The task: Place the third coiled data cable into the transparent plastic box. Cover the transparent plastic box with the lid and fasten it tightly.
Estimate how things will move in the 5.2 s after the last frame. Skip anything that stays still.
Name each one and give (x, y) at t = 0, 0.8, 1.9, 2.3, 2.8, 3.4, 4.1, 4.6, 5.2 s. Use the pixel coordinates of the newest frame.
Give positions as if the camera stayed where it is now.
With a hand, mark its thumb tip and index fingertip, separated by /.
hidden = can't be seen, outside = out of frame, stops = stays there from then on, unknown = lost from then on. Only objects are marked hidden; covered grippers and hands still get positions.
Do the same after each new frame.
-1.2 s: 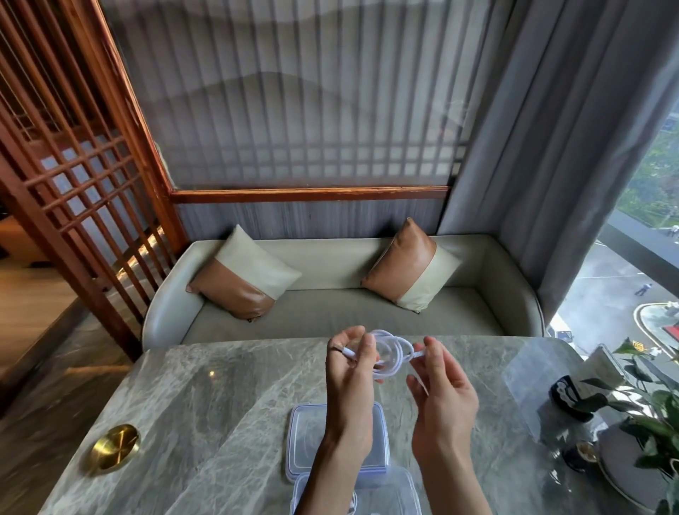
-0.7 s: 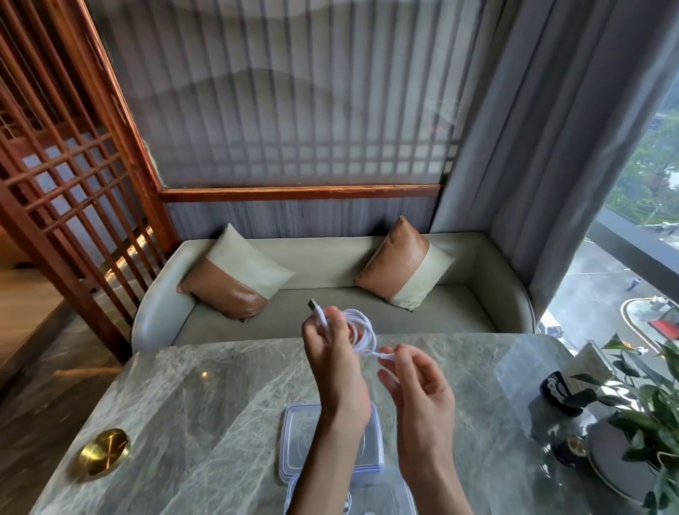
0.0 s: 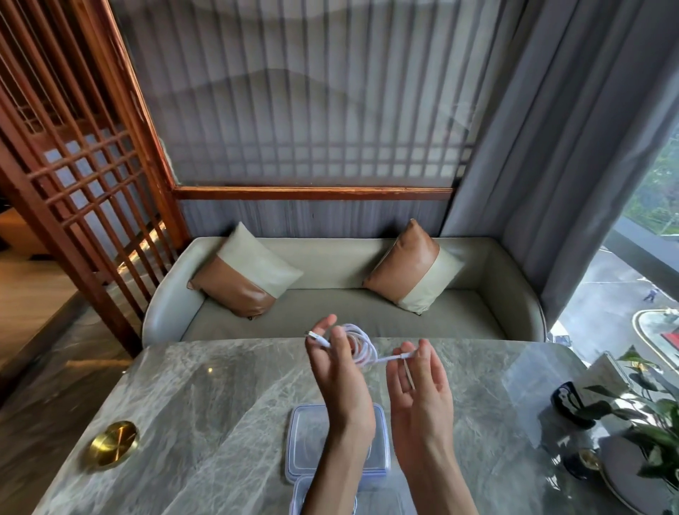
coiled white data cable: (355, 345) (385, 373) (389, 386) (378, 436) outside (376, 501) stops
clear plastic lid with blue label: (337, 442) (337, 442) (337, 442) (337, 442) (337, 442) (337, 442) (337, 437) (340, 422) outside
left hand: (333, 329)/(334, 317) (368, 348)/(384, 351) (365, 364)/(386, 367) (366, 420)/(373, 437) (315, 514)/(314, 504) outside/(286, 514) (291, 443)/(283, 441) (278, 436)/(275, 421) outside
right hand: (421, 350)/(418, 340) (386, 383)/(373, 371) (403, 365)/(393, 354) (389, 431)/(379, 422) outside (377, 507)/(396, 503) (383, 439)/(378, 441) (400, 429)/(402, 412) outside

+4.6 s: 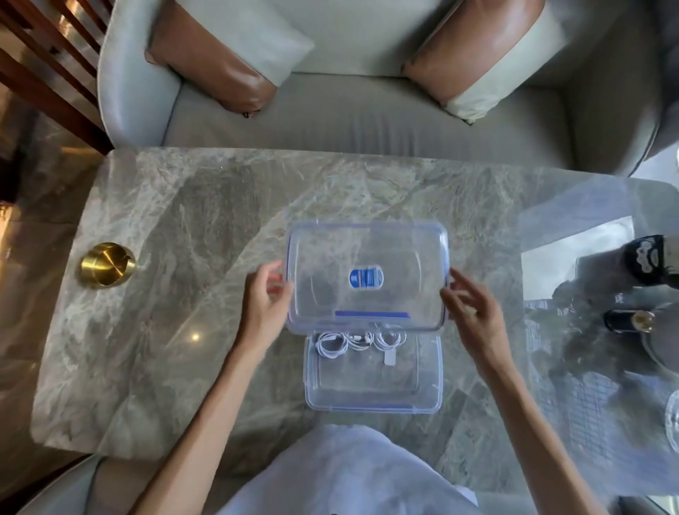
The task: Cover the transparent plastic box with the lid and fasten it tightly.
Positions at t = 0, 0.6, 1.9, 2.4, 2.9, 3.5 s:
coiled white data cable: (389, 339) (389, 339) (356, 309) (357, 311) (361, 328) (362, 312)
clear plastic lid with blue label: (366, 277) (375, 364) (378, 337) (379, 337) (387, 310) (384, 288)
transparent plastic box: (373, 370) (373, 370) (379, 346) (379, 345) (386, 318) (384, 293)
left hand: (288, 286)/(283, 268) (309, 371)/(306, 363) (344, 336)/(326, 334) (343, 336)/(331, 306) (349, 333)/(338, 322) (352, 347)/(348, 308)
right hand: (444, 293)/(449, 271) (433, 381)/(441, 358) (414, 343)/(418, 347) (416, 343)/(423, 345) (437, 277)/(448, 261) (396, 346)/(409, 315)

